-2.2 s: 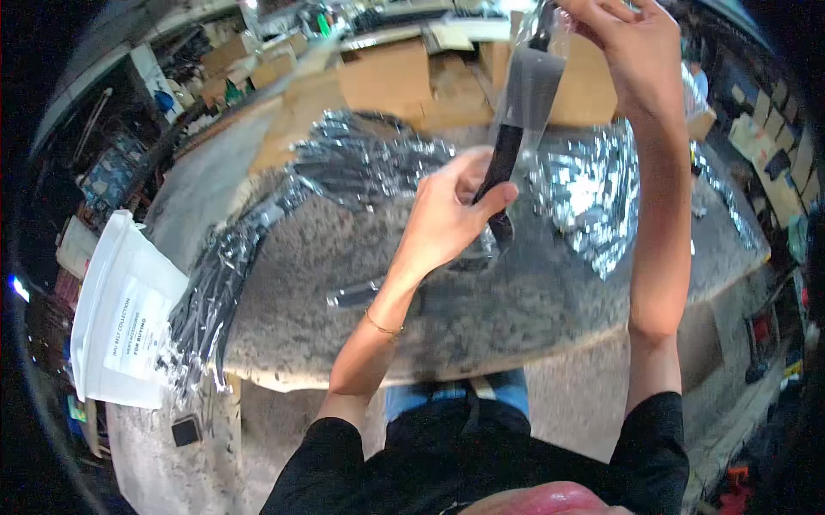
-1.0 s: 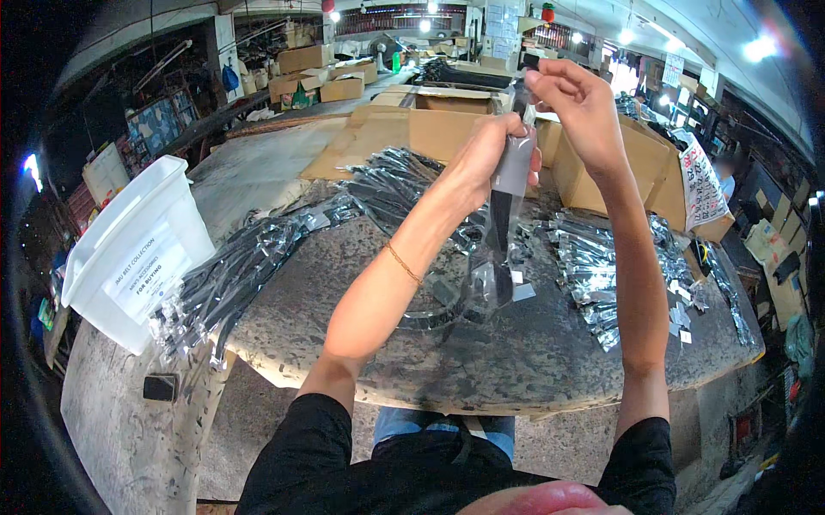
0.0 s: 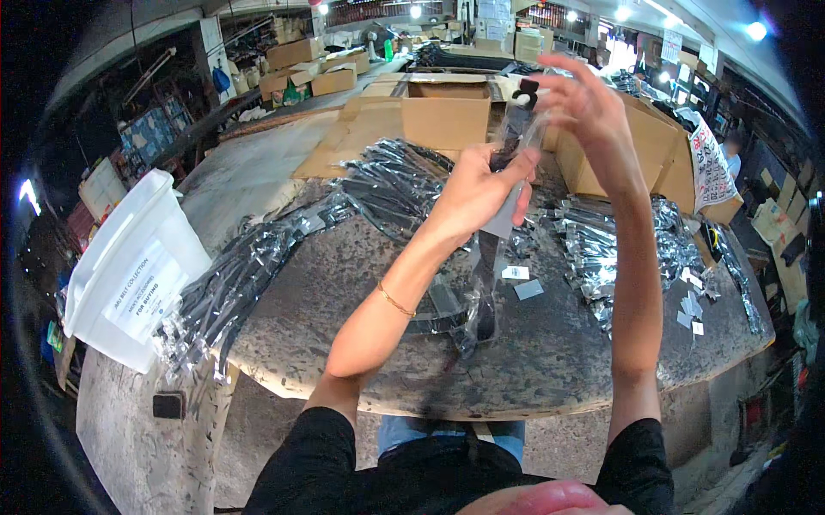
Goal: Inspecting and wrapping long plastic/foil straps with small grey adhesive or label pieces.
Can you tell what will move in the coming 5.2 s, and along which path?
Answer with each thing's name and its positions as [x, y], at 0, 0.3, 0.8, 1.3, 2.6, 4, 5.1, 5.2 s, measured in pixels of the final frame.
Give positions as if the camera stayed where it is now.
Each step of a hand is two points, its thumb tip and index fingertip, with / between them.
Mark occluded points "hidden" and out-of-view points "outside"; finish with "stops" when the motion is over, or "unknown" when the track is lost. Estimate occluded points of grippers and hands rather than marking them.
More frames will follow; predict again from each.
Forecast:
bunch of plastic-sleeved black belts with grey tag: [485, 283] [497, 255] [483, 200] [463, 211] [456, 242] [451, 254] [453, 228] [448, 229]
left hand: [537, 155]/[530, 175] [532, 161]/[533, 175] [510, 57]/[529, 67] [477, 40]/[503, 63] [487, 89]/[502, 107] [459, 104]/[475, 110] [465, 53]/[495, 69] [461, 50]/[485, 60]
right hand: [565, 80]/[545, 61] [547, 65]/[538, 49] outside outside/[472, 3] [492, 8]/[483, 35] [487, 19]/[477, 30] outside outside/[459, 6]

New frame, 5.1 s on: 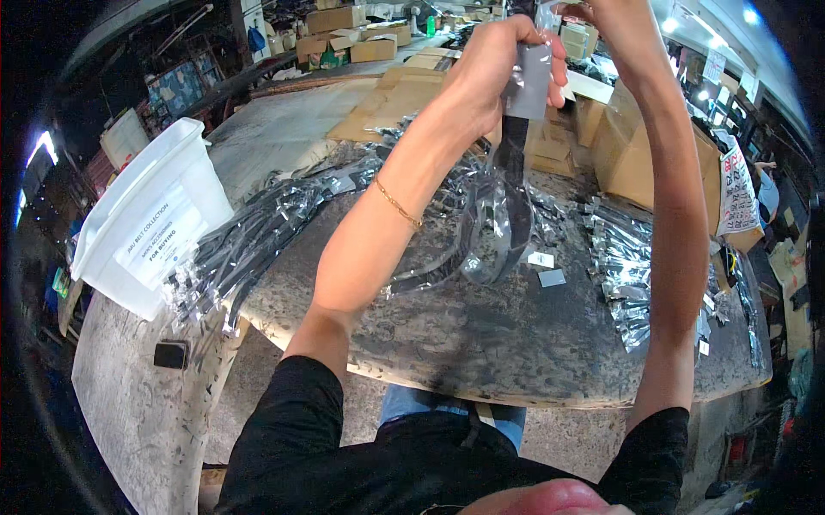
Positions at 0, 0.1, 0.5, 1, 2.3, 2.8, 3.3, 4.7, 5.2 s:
bunch of plastic-sleeved black belts with grey tag: [503, 200] [498, 200] [522, 174] [534, 118] [557, 170] [602, 217] [451, 243] hidden hidden
bunch of plastic-sleeved black belts: hidden hidden hidden hidden hidden hidden hidden [492, 198] [424, 88]
left hand: [536, 33]/[561, 54] [531, 29]/[553, 43] [517, 190]/[533, 157] [529, 118]/[522, 76] [627, 68]/[623, 74] [540, 287]/[576, 255] [369, 376]/[378, 357] [492, 224]/[503, 215] [415, 47]/[415, 34]

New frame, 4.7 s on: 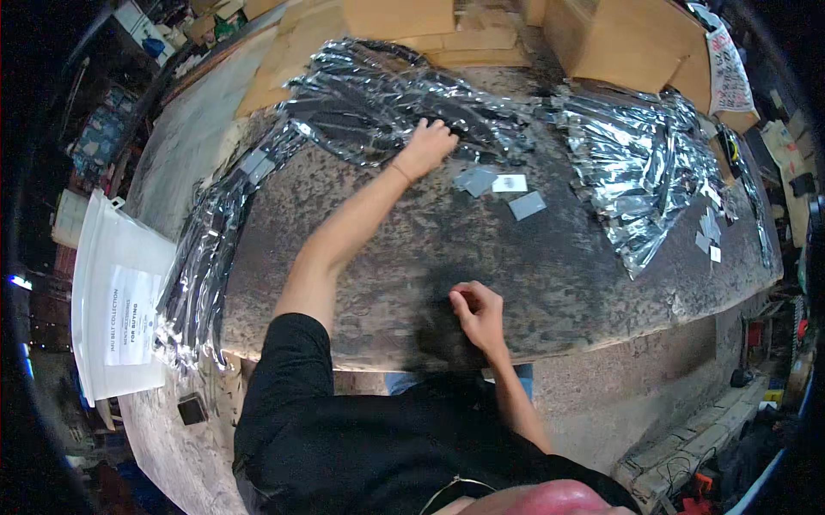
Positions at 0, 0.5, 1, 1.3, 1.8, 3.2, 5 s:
bunch of plastic-sleeved black belts: [432, 118] [296, 29] [410, 219] [427, 279] [394, 301] [381, 318] [356, 318]
left hand: [441, 149]/[451, 135] outside [441, 243]/[425, 228] [477, 310]/[468, 270] [383, 317]/[388, 287] [499, 319]/[506, 293] [444, 260]/[450, 250]
right hand: [458, 291]/[458, 292] [452, 287]/[453, 286] [469, 289]/[458, 270] [520, 263]/[505, 251] [538, 257]/[526, 243] [562, 276]/[552, 273] [530, 209]/[522, 195]

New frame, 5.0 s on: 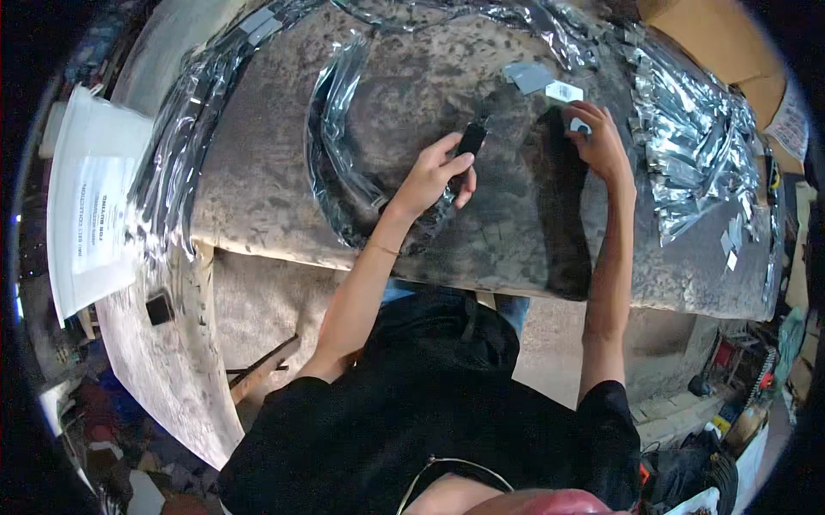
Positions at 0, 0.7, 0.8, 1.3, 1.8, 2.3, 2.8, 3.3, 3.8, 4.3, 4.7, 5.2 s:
bunch of plastic-sleeved black belts: [348, 212] [353, 218] [354, 215] [351, 222] [343, 229] stops
small grey hang tag: [580, 125] [599, 177] [596, 179] [555, 181] [485, 188] [494, 251] [490, 237] [538, 187] [516, 191] [511, 190] [496, 197] [495, 230]
left hand: [468, 159]/[476, 149] [472, 159]/[477, 154] [472, 158]/[477, 152] [470, 163]/[474, 140] [481, 160]/[488, 155] [481, 175]/[488, 165] [495, 193]/[505, 178] [491, 193]/[501, 187] [487, 189]/[496, 187] [480, 183]/[491, 182] [457, 173]/[483, 181] [482, 187]/[495, 195]
right hand: [571, 132]/[566, 113] [593, 153]/[592, 139] [579, 132]/[578, 125] [560, 115]/[565, 118] [517, 181]/[510, 178] [511, 179]/[514, 174] [522, 193]/[516, 181] [566, 186]/[557, 179] [574, 187]/[577, 160] [523, 212]/[523, 198] [521, 190]/[517, 182] [514, 212]/[511, 201]

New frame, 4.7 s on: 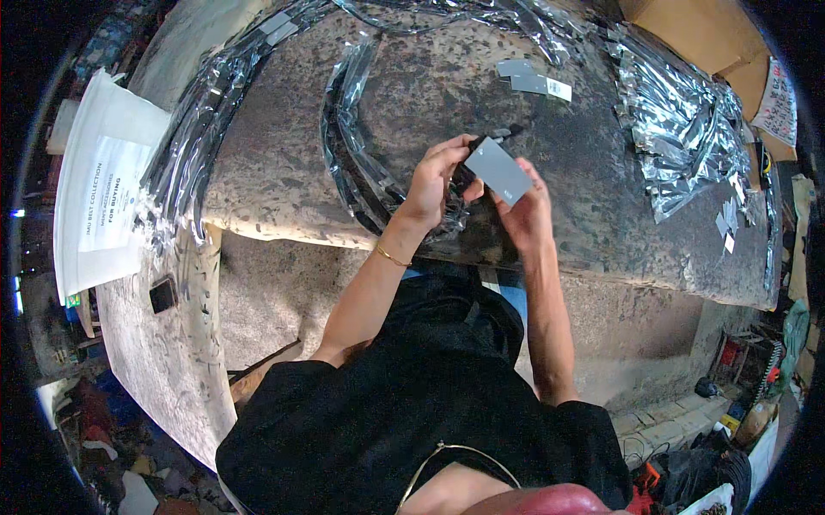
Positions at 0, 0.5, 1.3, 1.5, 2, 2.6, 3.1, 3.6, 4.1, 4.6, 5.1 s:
small grey hang tag: [499, 171] [498, 191] [505, 162] [508, 162] [513, 166] [513, 172] [515, 174] [517, 171] [521, 170] [521, 194] [521, 200]
left hand: [462, 144]/[486, 152] [485, 156]/[497, 165] [493, 163]/[497, 173] [494, 166]/[499, 176] [499, 167]/[503, 178] [500, 174]/[503, 183] [504, 175]/[504, 183] [509, 175]/[504, 189] [499, 158]/[493, 175] [496, 175]/[492, 188] [502, 184]/[495, 195]
right hand: [521, 166]/[517, 159] [515, 178]/[512, 166] [511, 172]/[518, 163] [513, 171]/[522, 161] [520, 174]/[527, 161] [522, 181]/[528, 167] [521, 181]/[527, 167] [517, 184]/[520, 166] [549, 160]/[555, 147] [535, 150]/[517, 143] [596, 141]/[582, 133]

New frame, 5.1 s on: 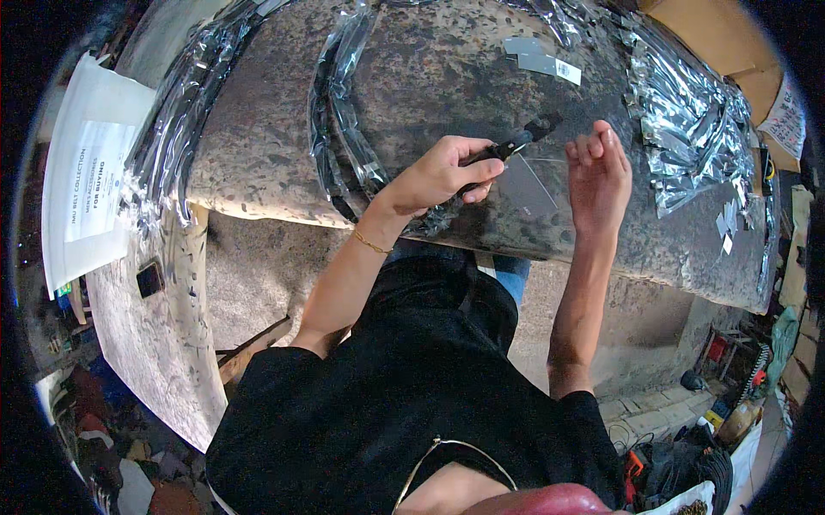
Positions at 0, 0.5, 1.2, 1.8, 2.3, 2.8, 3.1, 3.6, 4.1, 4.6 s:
small grey hang tag: [526, 187] [525, 182] [524, 191] [537, 196] [527, 194] [527, 183] [515, 169] [525, 176] stops
right hand: [609, 131]/[594, 120] [601, 144]/[592, 137] [589, 123]/[576, 108] [609, 148]/[605, 135] [605, 137]/[576, 129] [548, 153]/[551, 135] [534, 185]/[526, 165] [525, 175]/[527, 162] [528, 177]/[529, 162] [524, 183]/[528, 168]

